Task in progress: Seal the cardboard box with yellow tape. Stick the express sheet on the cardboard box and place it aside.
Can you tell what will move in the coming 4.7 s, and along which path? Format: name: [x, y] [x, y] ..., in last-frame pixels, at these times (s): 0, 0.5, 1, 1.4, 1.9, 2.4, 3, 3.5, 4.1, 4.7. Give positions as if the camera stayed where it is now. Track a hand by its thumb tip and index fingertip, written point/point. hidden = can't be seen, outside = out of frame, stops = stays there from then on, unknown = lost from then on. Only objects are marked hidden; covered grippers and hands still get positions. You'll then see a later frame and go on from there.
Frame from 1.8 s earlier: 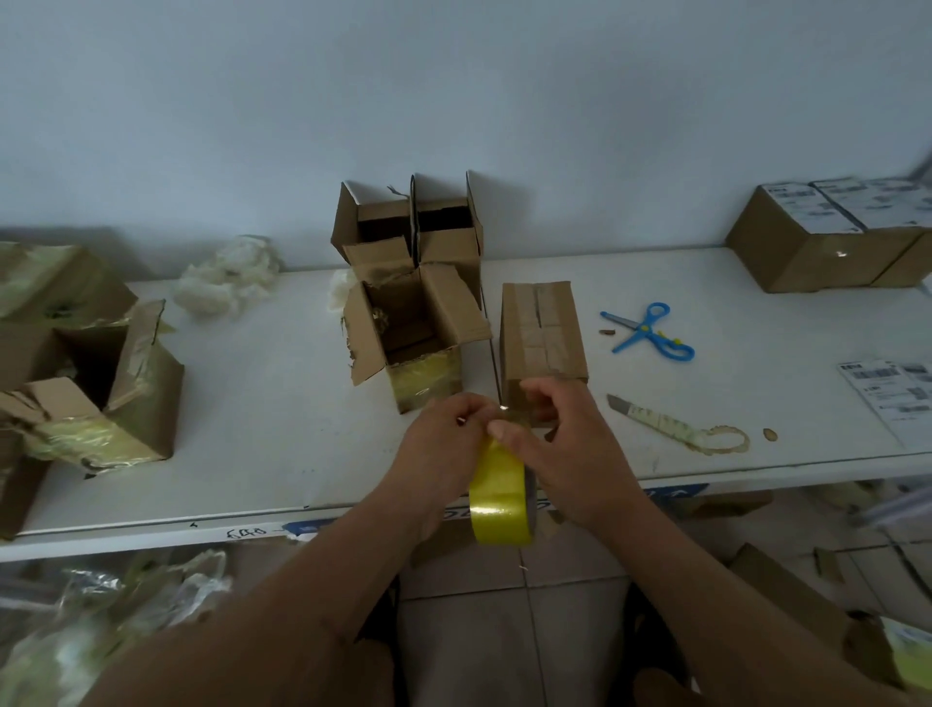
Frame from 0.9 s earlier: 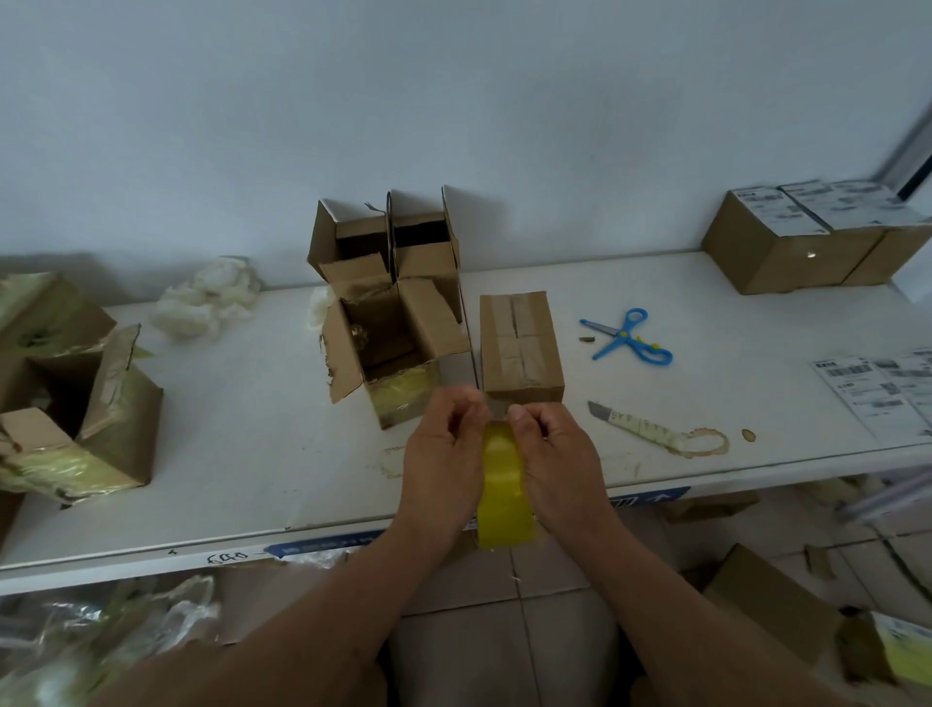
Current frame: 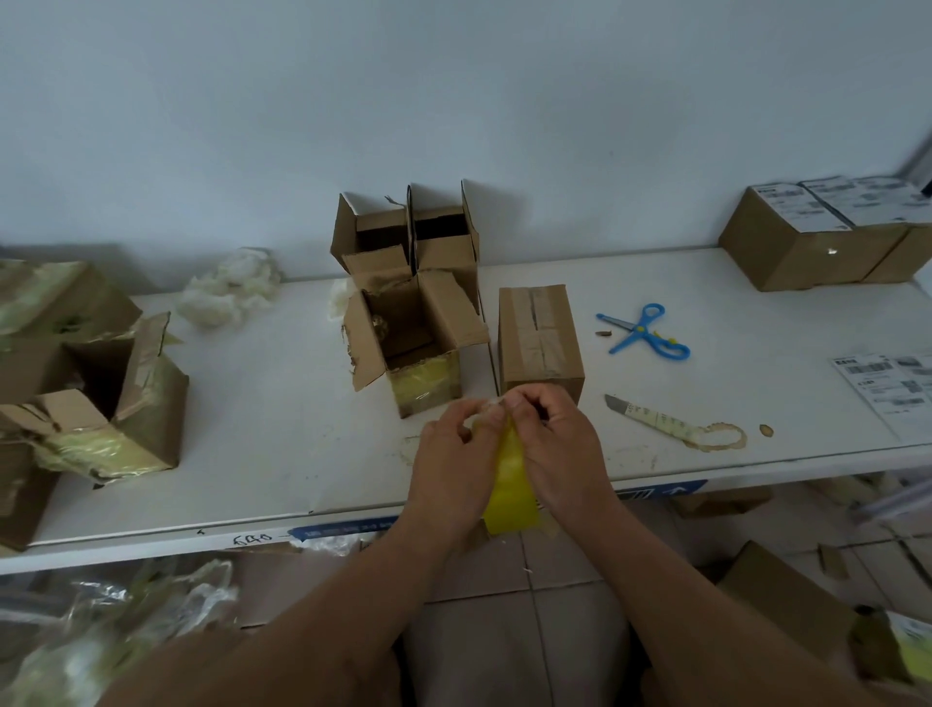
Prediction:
yellow tape roll: [511, 484] [377, 446] [393, 445] stops
small plain cardboard box: [539, 341] [539, 341] [540, 348] [554, 357] [566, 369] [568, 360] stops
white shipping label: [884, 396] [884, 396] [884, 396] [884, 396] [884, 396] [884, 396] [885, 386] [862, 384] [724, 329] [572, 343]
open cardboard box with torn flaps: [415, 340] [415, 340] [410, 328] [396, 354] stops
left hand: [492, 400]/[492, 396] [463, 426]/[453, 407] [503, 312]/[500, 311] [543, 320]/[509, 298] [552, 326]/[532, 299] [747, 392]/[742, 393] [870, 397]/[856, 396] [863, 387]/[838, 383] [657, 400]/[647, 400] [544, 438]/[511, 411]
right hand: [513, 392]/[505, 396] [534, 363]/[532, 357] [526, 393]/[578, 315] [550, 404]/[576, 328] [575, 423]/[586, 342] [810, 391]/[800, 386] [886, 393]/outside [888, 387]/[894, 408] [778, 330]/[771, 335] [610, 331]/[608, 334]

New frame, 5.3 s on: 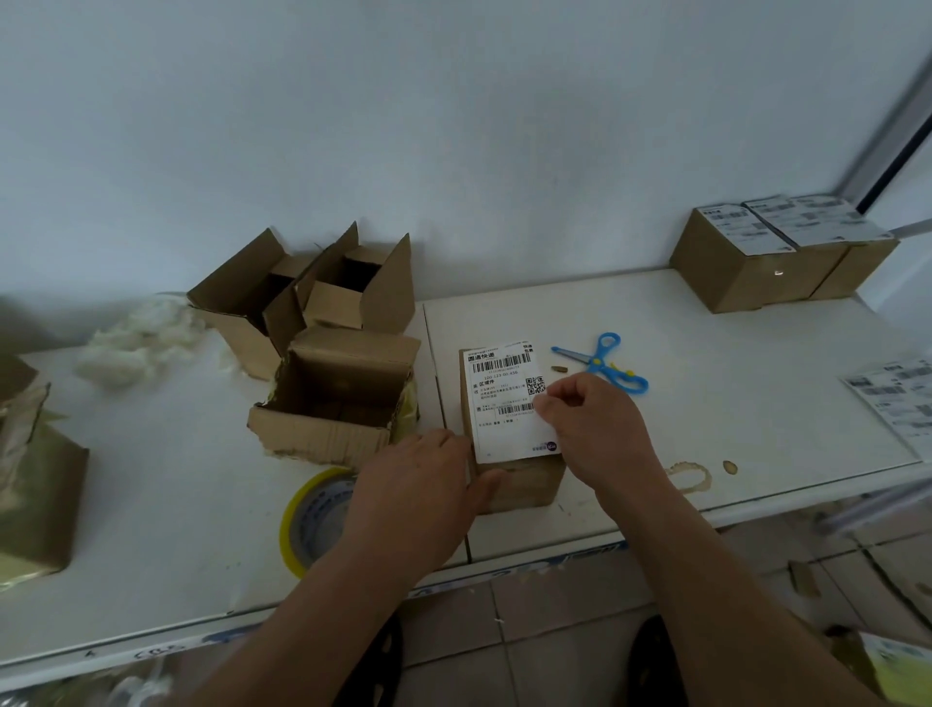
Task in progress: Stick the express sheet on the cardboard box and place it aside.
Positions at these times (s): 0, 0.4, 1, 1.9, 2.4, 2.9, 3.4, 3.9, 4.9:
left hand: [506, 463]/[471, 448] [516, 457]/[478, 438] [502, 439]/[474, 451] [499, 441]/[476, 455] [500, 441]/[479, 456] [497, 440]/[476, 451] [493, 437]/[478, 420] [495, 436]/[495, 425] [509, 480]/[498, 436]
right hand: [540, 387]/[543, 391] [542, 390]/[545, 396] [543, 397]/[560, 380] [494, 356]/[508, 360] [452, 342]/[497, 374] [454, 349]/[482, 354] [489, 349]/[536, 337] [502, 380]/[504, 378] [520, 407]/[519, 417]

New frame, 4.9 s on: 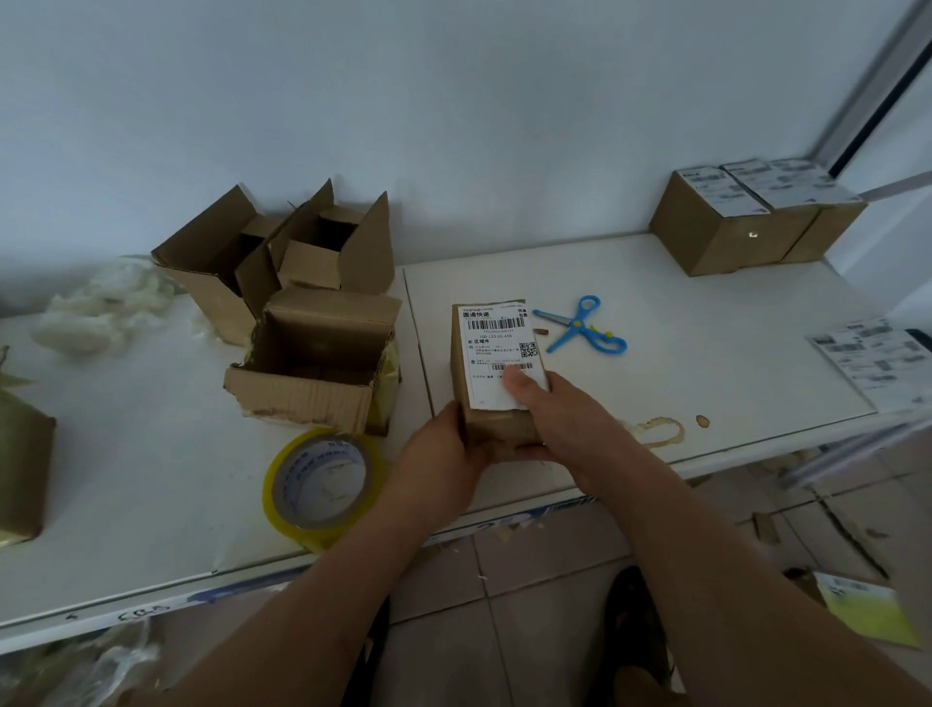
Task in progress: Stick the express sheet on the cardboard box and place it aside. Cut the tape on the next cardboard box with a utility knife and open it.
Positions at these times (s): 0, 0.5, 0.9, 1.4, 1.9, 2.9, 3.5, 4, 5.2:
small plain cardboard box: [498, 379] [539, 316] [652, 218] [666, 230] [668, 214] [663, 226] stops
white shipping label: [502, 354] [545, 290] [663, 192] [676, 209] [680, 198] stops
left hand: [493, 435]/[482, 394] [536, 370]/[517, 347] [647, 270]/[623, 265] [663, 267]/[642, 263] [672, 255]/[649, 257] [93, 371]/[94, 372] outside outside outside
right hand: [504, 363]/[502, 375] [571, 320]/[563, 327] [691, 215]/[685, 231] [702, 223]/[696, 239] [728, 213]/[699, 248] [169, 352]/[192, 346] outside outside outside

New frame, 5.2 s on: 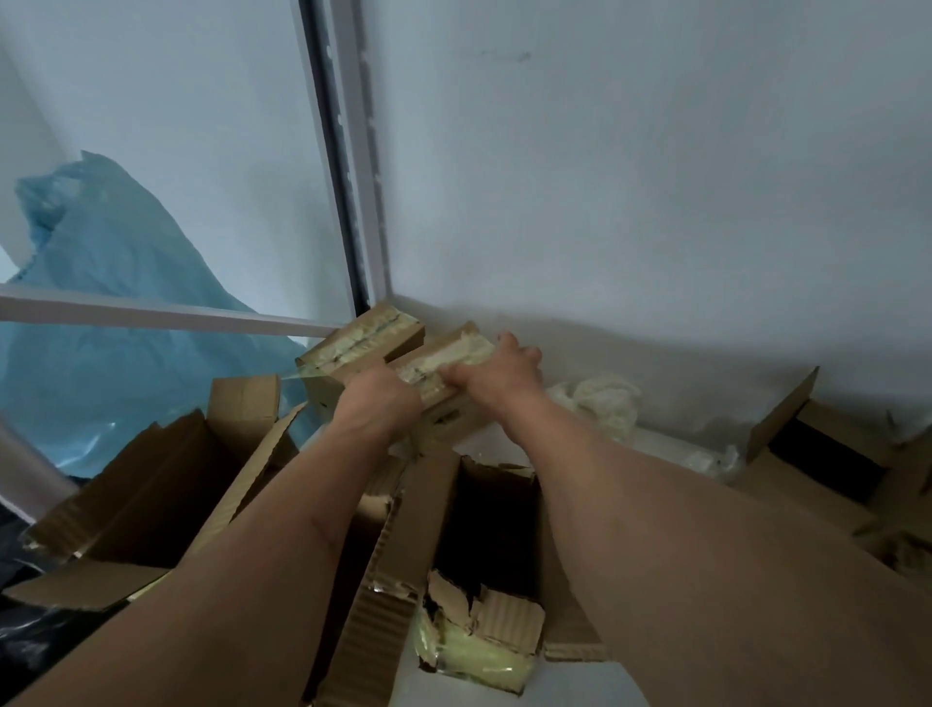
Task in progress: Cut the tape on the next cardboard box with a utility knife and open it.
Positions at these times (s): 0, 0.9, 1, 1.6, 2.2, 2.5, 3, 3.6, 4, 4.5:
cardboard box with worn yellowish tape: [444, 382] outside outside outside outside outside outside outside outside outside
left hand: [403, 385]/[390, 374] outside unknown
right hand: [439, 362]/[499, 337] outside outside outside outside outside unknown

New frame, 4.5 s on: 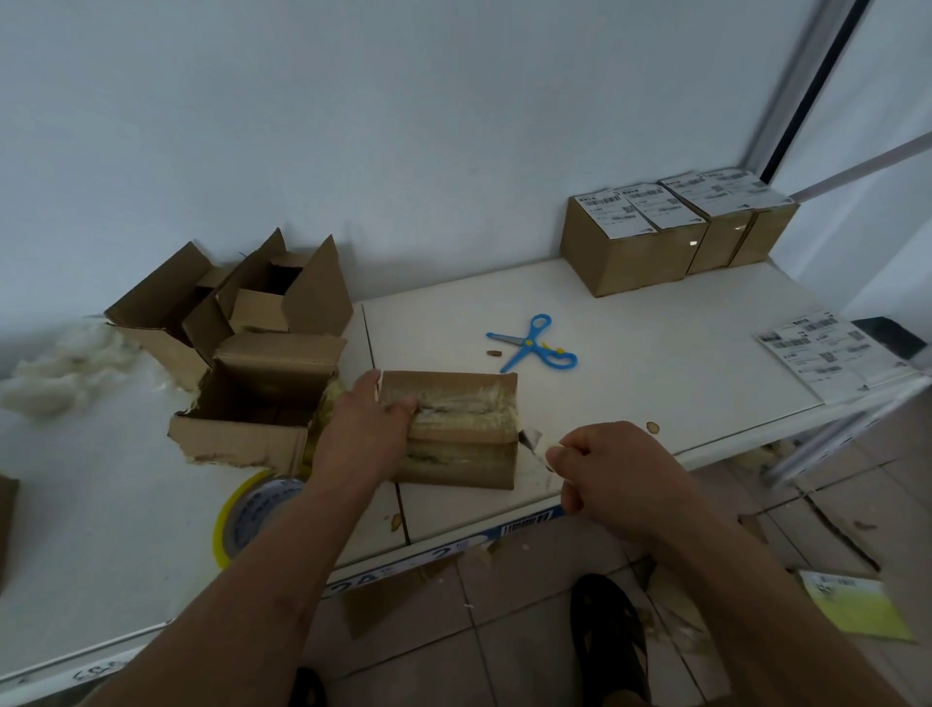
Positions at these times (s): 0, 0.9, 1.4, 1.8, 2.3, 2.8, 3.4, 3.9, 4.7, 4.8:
cardboard box with worn yellowish tape: [449, 427] [457, 412] [490, 408] [490, 409] [488, 409] [489, 409] [474, 412] [470, 417] [482, 410] [491, 410]
pale utility knife: [543, 449] [559, 419] [580, 425] [575, 419] [558, 437] [552, 464] [468, 350] [442, 357] [534, 408] [555, 413]
left hand: [411, 387]/[395, 374] [472, 450]/[443, 377] [539, 450]/[483, 388] [490, 441]/[490, 386] [494, 444]/[484, 394] [496, 445]/[481, 387] [441, 379]/[420, 358] [434, 383]/[420, 363] [445, 384]/[434, 365] [447, 383]/[435, 365]
right hand: [556, 450]/[566, 489] [562, 411]/[553, 436] [583, 419]/[578, 447] [578, 411]/[569, 443] [559, 440]/[558, 466] [556, 475]/[558, 501] [479, 345]/[478, 360] [456, 346]/[463, 357] [550, 400]/[543, 413] [562, 404]/[563, 421]

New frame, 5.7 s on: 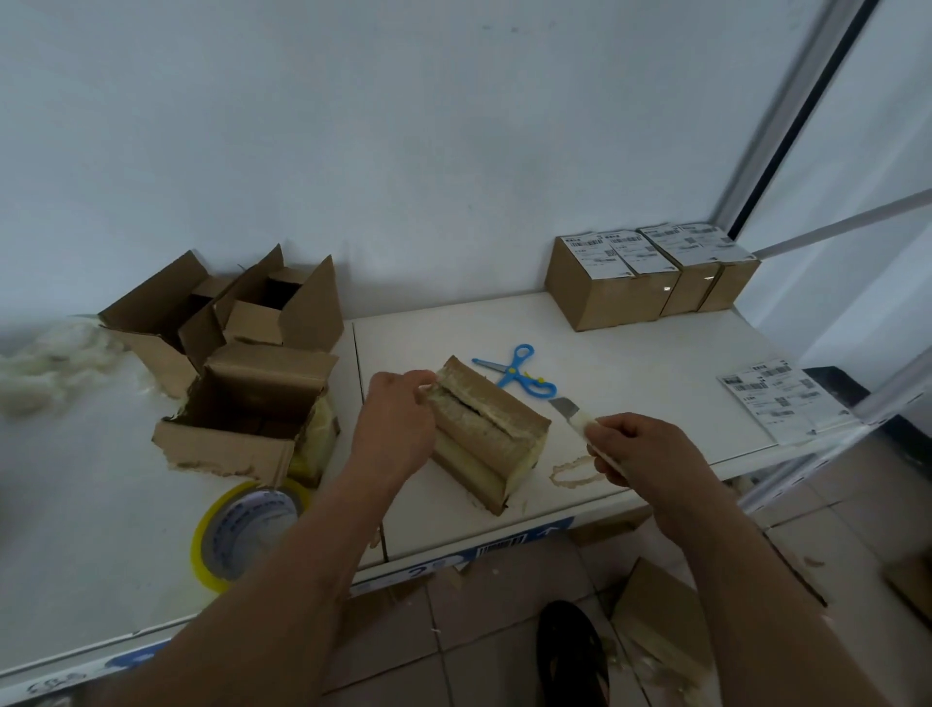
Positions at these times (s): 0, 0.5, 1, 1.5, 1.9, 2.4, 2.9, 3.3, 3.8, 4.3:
cardboard box with worn yellowish tape: [485, 433] [490, 432] [442, 458] [442, 457] [442, 457] [441, 457] [444, 457] [442, 457] [444, 456] [450, 453]
pale utility knife: [588, 430] [562, 459] [562, 459] [562, 459] [562, 459] [562, 459] [562, 459] [562, 459] [562, 459] hidden
left hand: [415, 396]/[435, 376] [477, 412]/[451, 372] [439, 398]/[411, 379] [434, 409]/[421, 382] [427, 410]/[418, 382] [440, 409]/[415, 383] [419, 382]/[415, 374] [410, 386]/[420, 377] [424, 389]/[421, 374] [436, 406]/[417, 373]
right hand: [590, 425]/[582, 437] [548, 377]/[534, 396] [465, 408]/[457, 404] [464, 413]/[456, 405] [465, 413]/[452, 408] [464, 415]/[455, 404] [442, 426]/[457, 383] [442, 431]/[454, 406] [451, 413]/[464, 423] [494, 426]/[484, 439]

